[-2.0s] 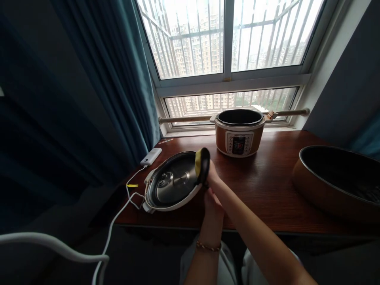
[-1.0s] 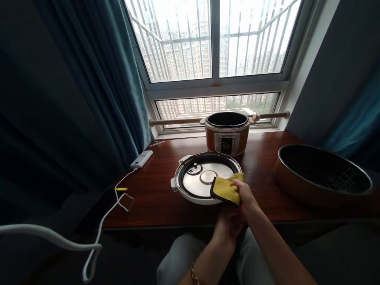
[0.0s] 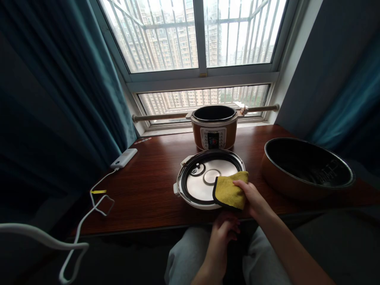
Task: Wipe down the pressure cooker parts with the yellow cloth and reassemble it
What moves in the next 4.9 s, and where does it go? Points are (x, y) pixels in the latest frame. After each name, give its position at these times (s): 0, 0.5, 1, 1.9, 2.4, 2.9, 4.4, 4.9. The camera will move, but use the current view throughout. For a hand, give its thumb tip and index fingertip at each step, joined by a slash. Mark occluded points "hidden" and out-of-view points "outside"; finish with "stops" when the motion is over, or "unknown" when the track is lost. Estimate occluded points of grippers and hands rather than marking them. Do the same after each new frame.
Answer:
yellow cloth: (230, 191) (230, 192) (234, 191) (237, 190) (236, 172) (229, 165) (208, 190) (207, 190)
left hand: (234, 218)/(235, 219) (224, 208)/(219, 197) (218, 204)/(218, 197) (223, 208)/(223, 206) (216, 200)/(216, 205) (208, 199)/(209, 203) (210, 196)/(215, 194) (199, 196)/(205, 196)
right hand: (233, 182)/(232, 181) (233, 179)/(231, 183) (237, 177)/(241, 190) (243, 175)/(249, 185) (238, 162)/(243, 163) (228, 153)/(233, 154) (231, 179)/(246, 174) (241, 169)/(239, 169)

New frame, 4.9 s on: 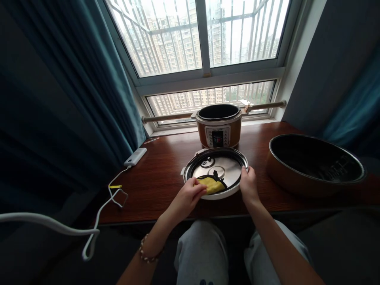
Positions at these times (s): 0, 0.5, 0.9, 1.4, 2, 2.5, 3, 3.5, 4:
yellow cloth: (211, 184) (216, 185) (203, 183) (214, 184) (203, 162) (223, 160) (210, 146) (196, 156) (186, 167)
left hand: (204, 189)/(209, 190) (213, 194)/(216, 192) (197, 189)/(200, 192) (210, 192)/(214, 192) (201, 168)/(208, 164) (229, 164)/(235, 156) (210, 143)/(214, 139) (195, 159)/(198, 159) (177, 175)/(186, 170)
right hand: (244, 165)/(242, 166) (234, 176)/(236, 174) (238, 166)/(240, 167) (235, 168)/(232, 167) stops

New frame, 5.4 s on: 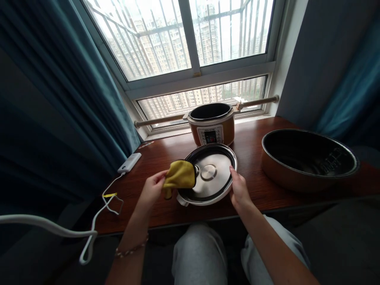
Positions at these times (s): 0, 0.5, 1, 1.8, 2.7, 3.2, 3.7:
yellow cloth: (180, 176) (208, 148) (231, 161) (199, 190) (197, 162) (213, 170) (211, 168)
left hand: (169, 178)/(173, 172) (211, 144)/(211, 144) (229, 167)/(233, 163) (186, 197)/(195, 200) (184, 167)/(183, 162) (201, 173)/(204, 168) (214, 182)/(204, 163)
right hand: (229, 167)/(226, 167) (229, 167)/(226, 166) (232, 165)/(226, 166) (239, 166)/(225, 165) (242, 168)/(243, 164) (222, 176)/(232, 162) (214, 186)/(221, 161)

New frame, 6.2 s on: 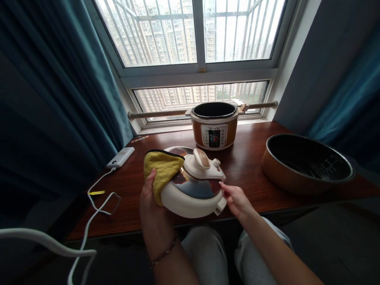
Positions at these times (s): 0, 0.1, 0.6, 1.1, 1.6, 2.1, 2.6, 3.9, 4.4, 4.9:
yellow cloth: (161, 171) (160, 172) (156, 181) (158, 193) (138, 200) (150, 199) (161, 198) (183, 192) (177, 171) (176, 166)
pressure cooker lid: (191, 182) (191, 183) (190, 185) (192, 183) (192, 186) (197, 186) stops
left hand: (155, 171)/(160, 166) (155, 172)/(163, 166) (151, 179)/(159, 173) (153, 187)/(159, 197) (128, 190)/(136, 201) unknown
right hand: (219, 182)/(219, 186) (217, 182)/(218, 186) (214, 189)/(209, 192) (216, 183)/(213, 183) (216, 185)/(214, 187) (225, 185)/(223, 186) (229, 186)/(230, 187) (211, 171)/(206, 167) stops

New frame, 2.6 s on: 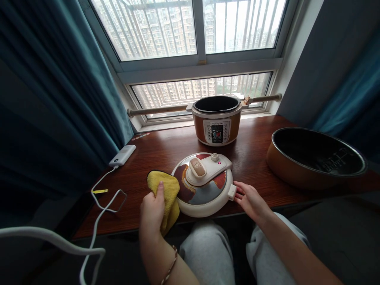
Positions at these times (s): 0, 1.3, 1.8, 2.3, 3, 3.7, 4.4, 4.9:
yellow cloth: (165, 196) (187, 189) (180, 168) (179, 163) (210, 195) (211, 191) (231, 165) (229, 159)
left hand: (163, 183)/(165, 197) (190, 198)/(196, 198) (184, 166)/(187, 165) (182, 162)/(185, 160) (202, 179)/(202, 191) (187, 167)/(183, 172) (204, 174)/(194, 176) (204, 175)/(194, 176)
right hand: (234, 182)/(236, 184) (216, 167)/(210, 163) (215, 170)/(209, 165) (214, 170)/(210, 166) (220, 166)/(213, 160) (219, 204)/(213, 195) (229, 156)/(227, 157) (228, 153)/(226, 153)

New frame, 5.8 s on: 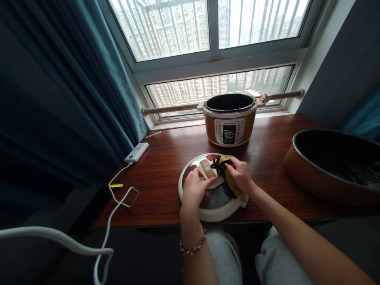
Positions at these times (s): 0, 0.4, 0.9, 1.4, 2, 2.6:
yellow cloth: (227, 173) (210, 178) (229, 185) (208, 174) (231, 176) (242, 171)
left hand: (215, 178)/(204, 177) (199, 178)/(203, 169) (197, 174)/(200, 179) (197, 178)/(202, 175) (204, 171)/(205, 178) (205, 170)/(205, 178)
right hand: (226, 163)/(225, 165) (208, 175)/(204, 171) (230, 165)/(233, 174) (205, 173)/(200, 165) (233, 181)/(228, 175) (242, 169)/(240, 163)

